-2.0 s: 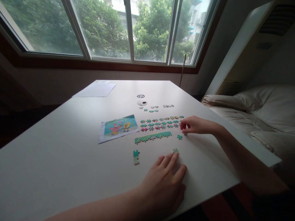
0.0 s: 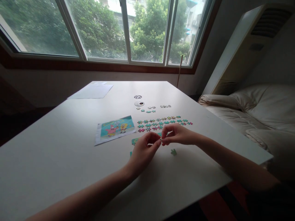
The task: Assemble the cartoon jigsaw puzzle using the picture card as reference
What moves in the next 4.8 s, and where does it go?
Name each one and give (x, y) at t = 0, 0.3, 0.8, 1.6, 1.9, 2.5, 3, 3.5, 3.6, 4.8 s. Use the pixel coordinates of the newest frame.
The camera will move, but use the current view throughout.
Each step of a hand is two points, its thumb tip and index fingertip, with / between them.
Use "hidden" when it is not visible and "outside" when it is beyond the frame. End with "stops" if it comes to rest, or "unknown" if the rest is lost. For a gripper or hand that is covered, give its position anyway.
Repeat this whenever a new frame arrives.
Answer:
light green jigsaw piece: (161, 140) (162, 142) (167, 151) (168, 150) stops
left hand: (163, 141)/(161, 140) (160, 140)/(159, 141) (161, 149)/(165, 151) (167, 165)/(171, 157) (167, 165)/(171, 155) (166, 165)/(171, 154) (166, 165)/(169, 155) (166, 166)/(169, 155) (165, 165)/(169, 155) (172, 173)/(175, 163)
right hand: (163, 143)/(164, 141) (167, 148)/(168, 143) (171, 158)/(170, 150) (172, 156)/(170, 150) (173, 156)/(170, 150) (173, 157)/(170, 150) (173, 155)/(171, 150) (172, 156)/(171, 150) (172, 155)/(171, 149) (176, 156)/(174, 149)

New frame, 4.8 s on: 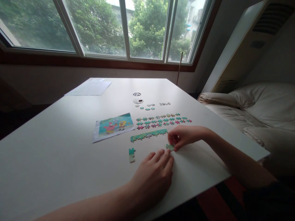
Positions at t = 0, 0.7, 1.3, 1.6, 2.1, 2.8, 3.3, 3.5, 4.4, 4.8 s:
teal jigsaw piece with several knobs: (153, 109) (153, 109) (153, 109) (153, 109) (154, 110) (155, 109) (145, 138) (146, 143) (146, 135) (158, 120)
left hand: (170, 170)/(174, 160) (169, 170)/(175, 161) (169, 171)/(174, 162) (170, 172)/(175, 162) (170, 172)/(175, 161) (155, 166)/(162, 156) (141, 142)/(142, 143) (144, 146)/(144, 150) (138, 140)/(139, 143) (126, 141)/(127, 141)
right hand: (174, 153)/(173, 146) (174, 146)/(173, 143) (167, 115)/(167, 114) (156, 111)/(153, 107) (155, 113)/(155, 111) (157, 111)/(155, 110) (151, 137)/(148, 133) (150, 145)/(149, 140) (152, 135)/(151, 135) (162, 121)/(161, 121)

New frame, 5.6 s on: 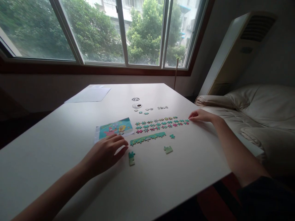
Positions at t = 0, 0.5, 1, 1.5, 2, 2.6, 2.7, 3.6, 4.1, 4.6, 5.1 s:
teal-green jigsaw edge piece: (146, 113) (146, 113) (146, 113) (145, 114) (147, 117) (166, 136) (167, 139) (167, 143) stops
left hand: (126, 147)/(128, 148) (126, 149)/(128, 149) (124, 147)/(125, 149) (129, 152)/(128, 139) (131, 156)/(128, 138) (160, 172)/(166, 163) (164, 174)/(170, 164) (170, 176)/(175, 163) (169, 176)/(175, 163) (169, 175)/(175, 163) (172, 178)/(176, 164)
right hand: (189, 120)/(189, 120) (187, 120)/(187, 120) (158, 118)/(158, 118) (147, 118)/(148, 116) (149, 121)/(149, 118) (167, 135)/(164, 135) (168, 138)/(164, 137) (167, 145)/(166, 143) (174, 133)/(174, 133) (169, 142)/(168, 140) (173, 137)/(171, 134)

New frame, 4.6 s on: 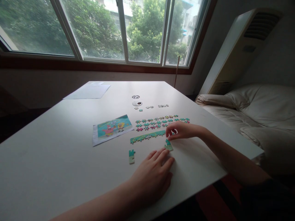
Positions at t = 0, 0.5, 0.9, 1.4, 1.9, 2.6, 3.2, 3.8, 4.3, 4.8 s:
teal jigsaw edge piece: (173, 135) (173, 135) (173, 134) (171, 133) (169, 136) (167, 138) stops
left hand: (169, 174)/(175, 162) (173, 176)/(177, 162) (175, 177)/(178, 161) (175, 177)/(179, 161) (175, 177)/(179, 161) (175, 177)/(179, 161) (175, 177)/(179, 161) (175, 177)/(178, 161) (174, 177)/(178, 162) (162, 149)/(167, 146)
right hand: (169, 140)/(168, 139) (174, 135)/(172, 132) (176, 137)/(174, 134) (172, 135)/(171, 134) (170, 137)/(169, 136) (167, 139)/(166, 139) (170, 130)/(170, 130) (165, 123)/(164, 120) (165, 125)/(165, 122) (161, 126)/(161, 124)

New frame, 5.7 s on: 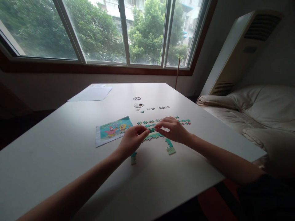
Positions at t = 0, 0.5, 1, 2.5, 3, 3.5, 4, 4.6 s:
green jigsaw piece: (152, 130) (158, 120) (154, 120) hidden (150, 113) stops
small turquoise jigsaw piece: (142, 112) (142, 112) (142, 112) (143, 113) (156, 123) (159, 132) (140, 140) (132, 154)
left hand: (150, 131)/(149, 136) (143, 128)/(141, 131) (124, 150)/(127, 152) (125, 155)/(129, 158) (134, 164)/(139, 166) (126, 165)/(133, 163) (122, 160)/(129, 155) (131, 155)/(132, 161)
right hand: (156, 130)/(156, 130) (163, 120)/(161, 120) (160, 121)/(159, 121) (142, 116)/(142, 112) (158, 126)/(155, 122) (162, 134)/(156, 130) (141, 144)/(138, 141) (132, 158)/(135, 152)

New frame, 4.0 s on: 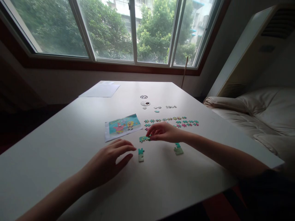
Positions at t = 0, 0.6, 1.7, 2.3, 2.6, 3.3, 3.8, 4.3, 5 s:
small turquoise jigsaw piece: (149, 138) (142, 150) (174, 127) (183, 131) (184, 134) stops
left hand: (131, 155)/(138, 152) (141, 152)/(140, 157) (135, 148)/(137, 150) (129, 150)/(131, 150) (128, 151)/(131, 150) (128, 151)/(131, 150) (128, 152)/(131, 150) (129, 152)/(131, 151) (130, 153)/(132, 153)
right hand: (150, 141)/(147, 138) (142, 155)/(144, 149) (177, 127)/(176, 127) (186, 131)/(185, 132) (188, 131)/(185, 132) (187, 134)/(181, 136) (186, 137)/(184, 133) (185, 136)/(184, 134) (183, 126)/(182, 126)

